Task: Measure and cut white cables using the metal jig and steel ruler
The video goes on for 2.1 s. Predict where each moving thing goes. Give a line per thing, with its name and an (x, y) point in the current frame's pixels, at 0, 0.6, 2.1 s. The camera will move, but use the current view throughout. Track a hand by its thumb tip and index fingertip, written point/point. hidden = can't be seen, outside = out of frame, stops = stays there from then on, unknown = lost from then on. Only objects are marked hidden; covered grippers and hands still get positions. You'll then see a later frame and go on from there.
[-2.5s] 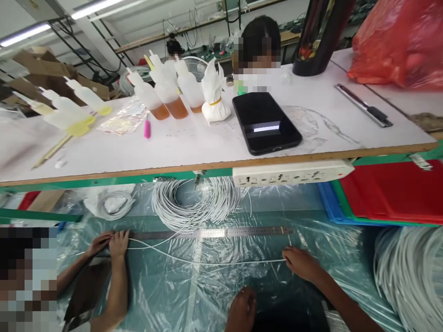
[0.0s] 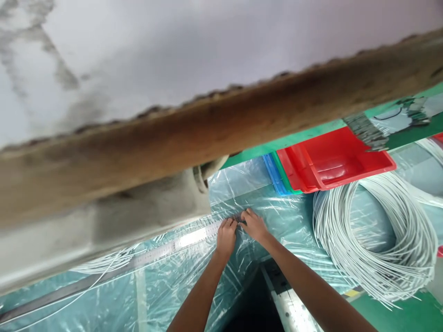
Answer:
single white cable: (132, 270) (131, 270) (146, 290)
left hand: (234, 225)/(237, 227) (232, 223)/(237, 226) outside
right hand: (241, 224)/(241, 221) (242, 223)/(241, 221) (229, 241)/(231, 241)

